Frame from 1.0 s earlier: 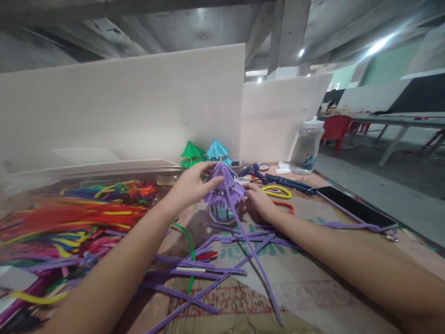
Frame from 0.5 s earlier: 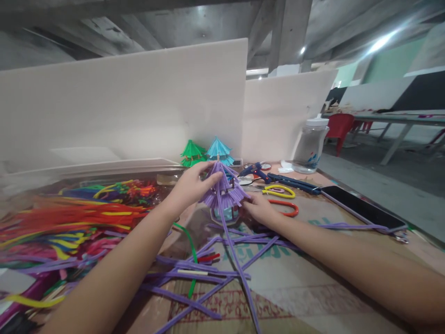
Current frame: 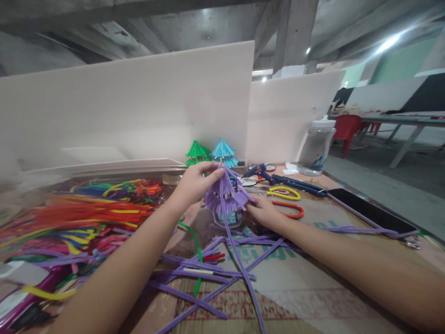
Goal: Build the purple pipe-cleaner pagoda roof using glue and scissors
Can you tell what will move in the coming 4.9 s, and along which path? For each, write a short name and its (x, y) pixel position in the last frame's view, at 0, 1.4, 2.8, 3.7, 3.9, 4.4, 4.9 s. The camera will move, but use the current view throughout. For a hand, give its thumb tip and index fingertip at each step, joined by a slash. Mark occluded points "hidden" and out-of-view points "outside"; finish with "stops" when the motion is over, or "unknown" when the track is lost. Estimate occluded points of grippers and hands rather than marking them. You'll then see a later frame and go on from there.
purple pipe-cleaner pagoda: (227, 195) (232, 187) stops
long purple pipe cleaner: (235, 250) (239, 240) (238, 243) (241, 241) (243, 241) (243, 244) (242, 246)
left hand: (226, 170)/(225, 169) (226, 175)/(227, 168) (227, 180)/(232, 172) (225, 176)/(222, 167) (226, 177)/(226, 168) (228, 179)/(232, 176) (230, 179)/(231, 174)
right hand: (242, 208)/(241, 210) (245, 196)/(245, 201) (245, 198)/(244, 201) (265, 178)/(261, 174) (254, 180)/(244, 173) (248, 184)/(236, 175) (247, 187)/(234, 177)

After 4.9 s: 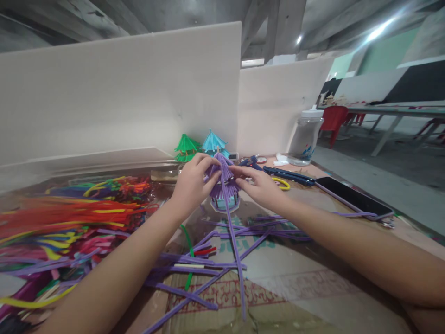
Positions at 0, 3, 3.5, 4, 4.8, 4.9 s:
left hand: (220, 172)/(220, 167) (216, 172)/(217, 162) (216, 172)/(217, 162) (216, 168)/(218, 159) (224, 175)/(223, 154) (224, 175)/(223, 154)

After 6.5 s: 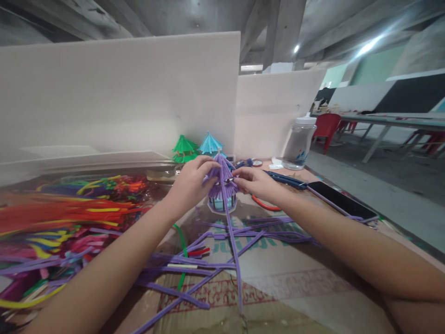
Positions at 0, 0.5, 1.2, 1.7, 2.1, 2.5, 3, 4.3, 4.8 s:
red and yellow handled scissors: (263, 200) (263, 200) (263, 200) (263, 200) (263, 200) hidden hidden (269, 173) (273, 186)
long purple pipe cleaner: (232, 238) (236, 240) (239, 241) (239, 241) (239, 242) (236, 244) (236, 244) (245, 239) (234, 240)
left hand: (216, 176)/(220, 168) (220, 177)/(223, 169) (208, 165)/(203, 173) (207, 166)/(192, 180) (216, 169)/(211, 172) (223, 177)/(217, 164) (222, 176)/(217, 162) (219, 203)/(216, 194) unknown
right hand: (234, 180)/(228, 181) (232, 182)/(233, 188) (232, 183)/(231, 187) (231, 183)/(231, 187) (232, 183)/(231, 188) (232, 185)/(230, 190) (232, 184)/(229, 189) (259, 175)/(260, 170) unknown

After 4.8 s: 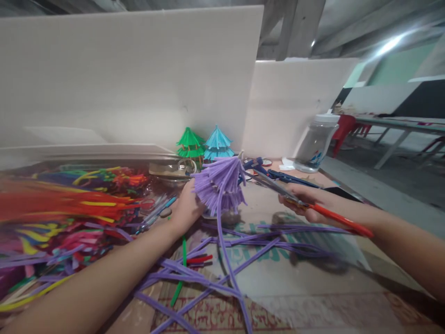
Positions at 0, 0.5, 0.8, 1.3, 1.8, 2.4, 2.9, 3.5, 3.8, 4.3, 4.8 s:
purple pipe-cleaner pagoda: (225, 182) (221, 183) (227, 184) (230, 187) (235, 186) (234, 185) (233, 184) (223, 178) stops
red and yellow handled scissors: (289, 190) (296, 211) (290, 212) (287, 216) (285, 216) (285, 217) (285, 217) (284, 220) (284, 217) (286, 207) (286, 207)
long purple pipe cleaner: (240, 246) (228, 246) (231, 248) (232, 251) (234, 252) (228, 248) (223, 245) (221, 283) stops

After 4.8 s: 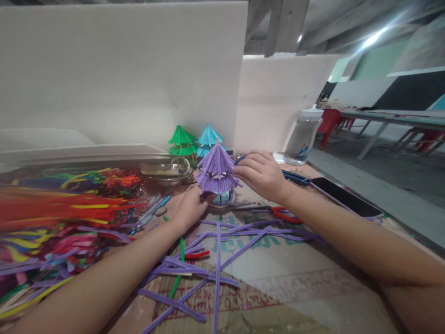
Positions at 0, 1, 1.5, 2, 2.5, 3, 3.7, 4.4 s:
left hand: (213, 194)/(211, 194) (204, 190)/(209, 186) (199, 190)/(205, 188) (198, 189)/(202, 181) (196, 154)/(192, 152) (216, 154)/(218, 151) (215, 156)/(215, 157) (205, 141)/(197, 140)
right hand: (235, 175)/(232, 174) (241, 171)/(240, 171) (233, 195)/(229, 189) (231, 202)/(227, 200) stops

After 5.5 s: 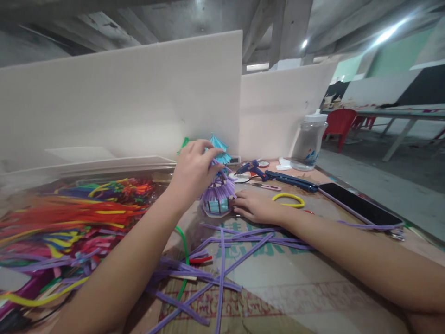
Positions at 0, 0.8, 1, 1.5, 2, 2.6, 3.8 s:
purple pipe-cleaner pagoda: (217, 189) (220, 188) (222, 188) (216, 183) (216, 175) (226, 181) (227, 179)
left hand: (220, 163)/(219, 153) (223, 159)/(223, 160) (225, 160)/(225, 161) (208, 152)/(210, 154) (204, 146)/(207, 150) (220, 155)/(226, 160) (209, 145)/(212, 149)
right hand: (234, 210)/(230, 209) (236, 186)/(234, 179) (238, 182)/(239, 185) (253, 181)/(252, 184) (251, 187)/(251, 189) (245, 176)/(243, 182) (271, 152)/(265, 157)

